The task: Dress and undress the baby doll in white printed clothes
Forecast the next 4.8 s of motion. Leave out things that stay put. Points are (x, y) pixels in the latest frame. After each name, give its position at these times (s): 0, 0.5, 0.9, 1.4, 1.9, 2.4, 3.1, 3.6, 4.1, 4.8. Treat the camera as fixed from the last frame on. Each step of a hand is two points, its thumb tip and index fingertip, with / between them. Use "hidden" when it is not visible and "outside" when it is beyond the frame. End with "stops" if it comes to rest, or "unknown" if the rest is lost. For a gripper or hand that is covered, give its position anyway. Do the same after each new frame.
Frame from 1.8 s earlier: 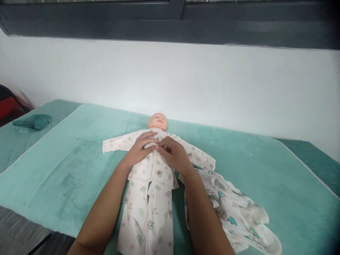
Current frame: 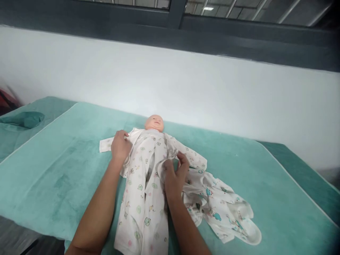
baby doll: (149, 150) (149, 150) (149, 150) (149, 150) (149, 150) (148, 151) (150, 150) (152, 150) (158, 150) (158, 150)
white baby shirt with green prints: (161, 154) (167, 154) (167, 154) (168, 146) (165, 145) (167, 147) (133, 155) (130, 159) (178, 168) (178, 168)
white baby shirt with teal prints: (220, 204) (245, 214) (256, 211) stops
left hand: (124, 141)/(127, 137) (135, 137)/(140, 134) (137, 135)/(141, 132) (130, 135)/(130, 134) (126, 136)/(126, 136) (128, 135)/(130, 137) (122, 135)/(126, 136) (129, 143)/(135, 132) (132, 141)/(138, 133) (178, 148)/(178, 147)
right hand: (171, 157)/(178, 151) (189, 171)/(188, 163) (190, 170)/(187, 163) (138, 136)/(139, 133) (136, 141)/(138, 137) (132, 140)/(131, 137) unknown

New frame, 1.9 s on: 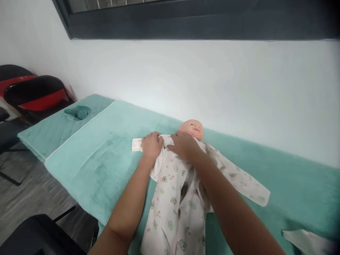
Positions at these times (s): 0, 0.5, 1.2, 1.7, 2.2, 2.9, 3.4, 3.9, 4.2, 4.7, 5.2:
baby doll: (183, 159) (183, 159) (187, 160) (192, 161) (204, 164) (204, 164) (184, 153) (175, 153) (178, 154) stops
white baby shirt with green prints: (207, 157) (210, 160) (165, 160) (161, 163) (221, 188) (218, 188) (217, 179) (217, 182) (221, 183) stops
left hand: (159, 137)/(159, 137) (162, 137)/(163, 139) (156, 136)/(160, 138) (163, 146)/(171, 135) (167, 145)/(174, 137) (224, 165)/(224, 163) (217, 153)/(221, 149) (213, 158)/(217, 154) (191, 142)/(191, 137) (185, 148)/(183, 148) (179, 147)/(175, 150)
right hand: (170, 145)/(172, 141) (166, 144)/(165, 140) unknown

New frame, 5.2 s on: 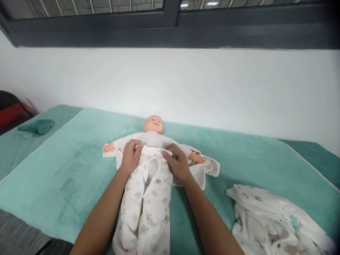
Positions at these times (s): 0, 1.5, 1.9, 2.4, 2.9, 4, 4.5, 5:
white baby pants with green prints: (147, 198) (142, 219) (143, 220) (141, 222) (143, 222) outside hidden hidden
left hand: (141, 144)/(140, 147) (132, 187)/(126, 186) (128, 200)/(126, 191) (124, 208)/(122, 200) outside/(144, 227) outside unknown
right hand: (163, 151)/(168, 158) (164, 198)/(172, 203) (162, 209)/(162, 200) (156, 223)/(158, 208) outside/(151, 218) outside unknown

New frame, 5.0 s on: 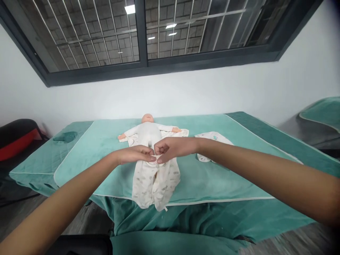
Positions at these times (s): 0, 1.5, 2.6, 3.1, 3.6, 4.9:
baby doll: (149, 135) (149, 135) (150, 133) (117, 129) (114, 131) (114, 131)
white baby shirt with green prints: (169, 134) (169, 134) (169, 134) (169, 134) (150, 140) (155, 133)
white baby pants with green prints: (155, 181) (137, 155) (126, 160) (126, 160) (126, 160) (165, 149)
left hand: (158, 159)/(153, 162) (136, 144)/(135, 139) (147, 136)/(148, 137) (112, 132)/(116, 134) (111, 147)/(115, 139) (158, 141)/(163, 135)
right hand: (158, 164)/(164, 158) (149, 131)/(151, 131) (149, 120)/(151, 119) (122, 118)/(125, 116) (148, 124)/(152, 129) (164, 145)/(161, 146)

